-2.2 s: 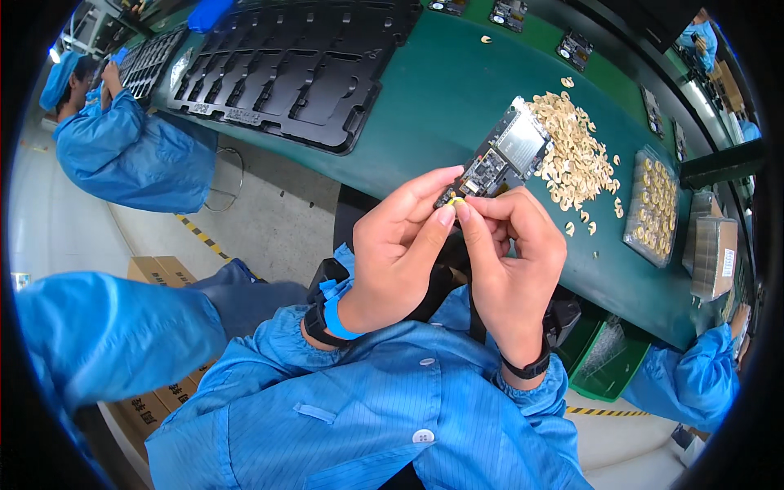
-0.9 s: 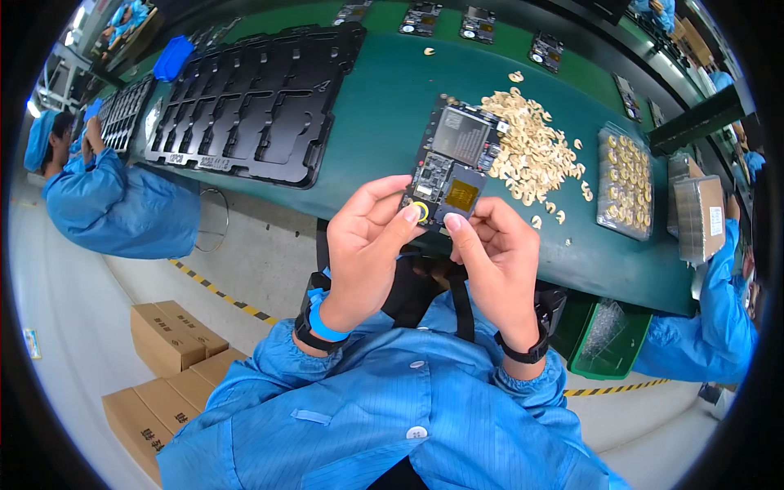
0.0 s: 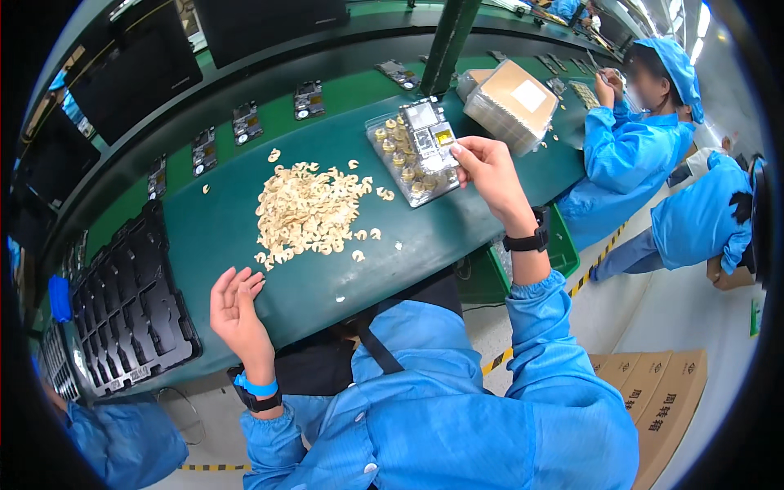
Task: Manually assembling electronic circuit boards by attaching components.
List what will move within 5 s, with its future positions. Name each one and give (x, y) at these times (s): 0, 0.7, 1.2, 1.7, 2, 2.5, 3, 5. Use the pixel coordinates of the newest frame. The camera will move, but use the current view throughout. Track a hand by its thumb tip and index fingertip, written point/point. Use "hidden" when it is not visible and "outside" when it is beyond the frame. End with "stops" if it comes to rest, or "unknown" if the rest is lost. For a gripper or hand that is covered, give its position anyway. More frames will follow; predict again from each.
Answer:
black circuit board: (429, 135) (361, 76) (400, 72) stops
black circuit board: (309, 99) (309, 99) (321, 81) (366, 221) (355, 243) (284, 240) (275, 251) (330, 249)
left hand: (244, 283)/(235, 267) (245, 289)/(244, 278) (242, 288)/(243, 279) (325, 291)/(321, 265) (343, 291)/(338, 274) (286, 290)/(281, 271) (274, 300)/(267, 280) (336, 294)/(333, 285)
right hand: (453, 148)/(446, 153) (377, 75)/(380, 71) (319, 89)/(325, 85) (365, 244)/(363, 221) (363, 266)/(364, 244) (465, 185)/(467, 182) (433, 206)/(435, 195) (361, 290)/(359, 282)

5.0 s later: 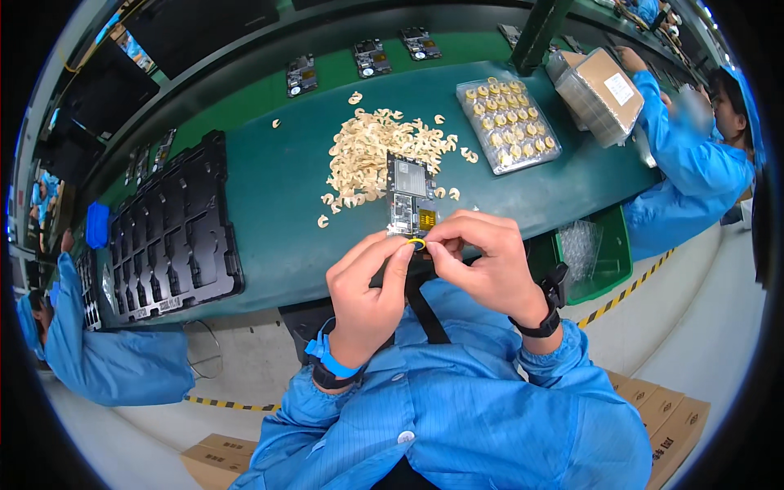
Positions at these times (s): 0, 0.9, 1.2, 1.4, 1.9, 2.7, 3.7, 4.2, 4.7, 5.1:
black circuit board: (412, 198) (337, 205) (336, 202) (364, 215) (375, 207) (383, 199) (381, 197) (375, 204) (385, 205) (388, 201)
yellow-rimmed coin battery: (415, 243) (344, 234) (348, 230) (360, 237) (380, 241) (373, 249) (362, 247) (362, 248) (370, 252) (374, 249)
left hand: (405, 248)/(404, 239) (334, 241)/(341, 234) (344, 239)/(351, 229) (354, 242)/(365, 234) (373, 252)/(379, 243) (360, 247)/(368, 221) (365, 252)/(360, 223) (355, 247)/(352, 220) (367, 252)/(360, 225) (368, 250)/(361, 223)
right hand: (434, 248)/(433, 239) (415, 149)/(420, 145) (363, 233)/(358, 218) (385, 235)/(379, 228) (397, 246)/(395, 232) (389, 245)/(393, 243) (381, 256)/(381, 247) (414, 227)/(422, 229) (398, 241)/(423, 254) (403, 238)/(422, 248)

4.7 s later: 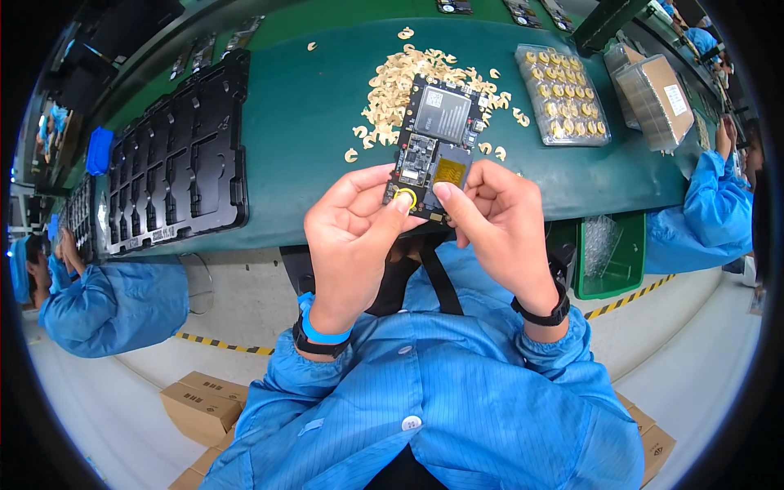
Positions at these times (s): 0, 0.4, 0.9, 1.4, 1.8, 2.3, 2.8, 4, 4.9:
black circuit board: (434, 147) (438, 142) (432, 140) (414, 137) (392, 128) (364, 114) outside outside outside
black circuit board: (453, 5) (453, 5) (453, 5) (453, 5) (453, 5) (453, 5) (453, 5) (448, 127) (348, 146)
yellow-rimmed coin battery: (404, 198) (410, 195) (415, 203) (409, 200) (400, 193) (379, 177) (425, 7) (489, 1) (489, 1)
left hand: (401, 197)/(396, 166) (402, 195)/(398, 164) (406, 199)/(404, 172) (404, 200)/(401, 173) (397, 193)/(395, 168) (382, 178)/(380, 151) (345, 175)/(344, 157) (436, 175)/(427, 143) (343, 199)/(349, 185)
right hand: (440, 191)/(463, 211) (445, 189)/(464, 205) (426, 194)/(427, 171) (416, 191)/(421, 173) (410, 186)/(415, 168) (399, 164)/(403, 154) outside/(450, 4) (580, 123)/(589, 118) (583, 106)/(586, 98)

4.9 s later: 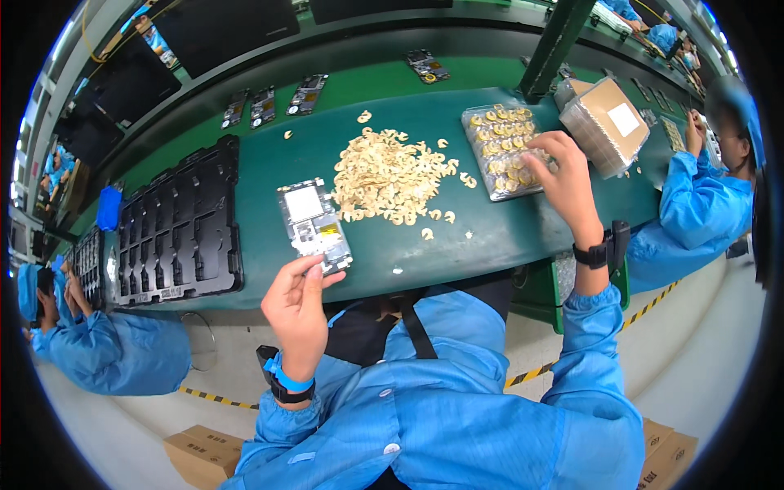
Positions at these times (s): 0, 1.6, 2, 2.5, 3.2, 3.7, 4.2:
clear plastic blister tray: (507, 149) (530, 130) (517, 131) (525, 113) (535, 99) (535, 125) (535, 128)
right hand: (530, 157)/(533, 147) (543, 164)/(544, 158) (526, 182)/(522, 174) (534, 176)/(532, 166) (545, 173)/(542, 166) (554, 173)/(550, 164) (542, 180)/(535, 170)

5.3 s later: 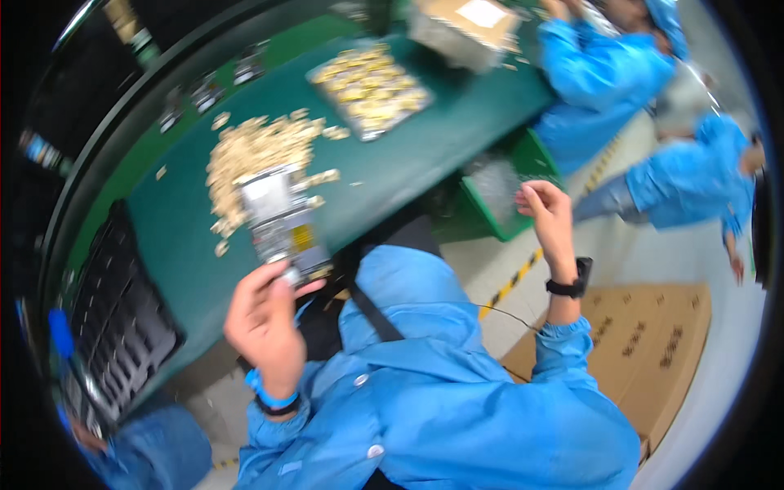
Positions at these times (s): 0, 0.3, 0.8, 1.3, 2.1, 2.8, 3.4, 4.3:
black circuit board: (284, 227) (291, 234) (267, 251) (271, 255) (295, 223) (292, 224) (291, 239) (292, 215)
yellow-rimmed coin battery: hidden hidden hidden (374, 113) (300, 268) (289, 259) (283, 240) (296, 261)
left hand: (281, 279)/(281, 257) (282, 279)/(255, 244) (259, 295)/(238, 266) (259, 294)/(238, 267) (282, 271)/(282, 260) (275, 270)/(273, 259) (261, 266)/(269, 255) (261, 273)/(250, 238)
right hand: (527, 189)/(522, 188) (421, 160)/(420, 158) (388, 104)/(388, 97) (373, 114)/(371, 105) (303, 267)/(298, 258) (300, 253)/(298, 248) (284, 248)/(271, 240) (286, 261)/(288, 256)

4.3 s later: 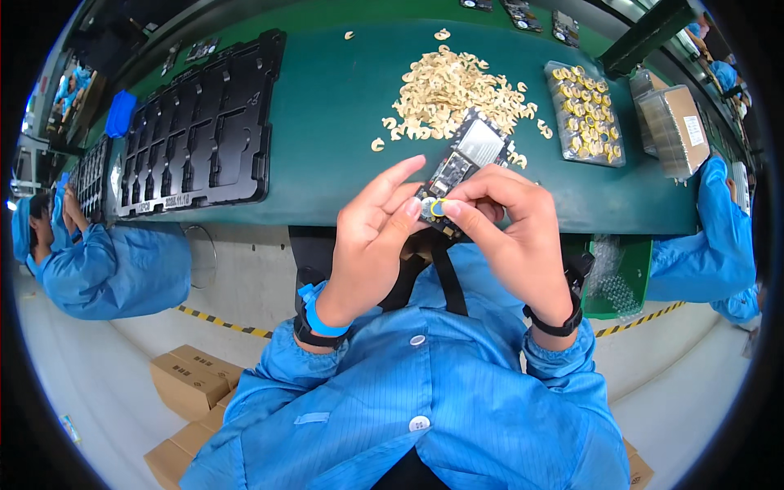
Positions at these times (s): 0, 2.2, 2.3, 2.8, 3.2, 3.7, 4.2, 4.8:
black circuit board: (466, 165) (461, 165) (460, 162) (435, 160) (453, 39) (488, 7) stops
black circuit board: (475, 4) (475, 4) (475, 4) (475, 4) (475, 4) outside outside (524, 129)
yellow-rimmed coin battery: (439, 208) (423, 204) (422, 203) (402, 202) (435, 74) (480, 18) stops
left hand: (417, 199)/(420, 158) (412, 203)/(418, 166) (413, 201)/(419, 164) (402, 196)/(396, 165) (399, 139)/(387, 108) (364, 189)/(368, 170) (466, 166)/(471, 155) (451, 182)/(454, 159)
right hand: (455, 207)/(457, 203) (452, 214)/(440, 195) (452, 214)/(435, 197) (451, 211)/(450, 183) (471, 57)/(477, 73) (529, 9)/(544, 8) (535, 9)/(547, 13) (576, 136)/(578, 139)

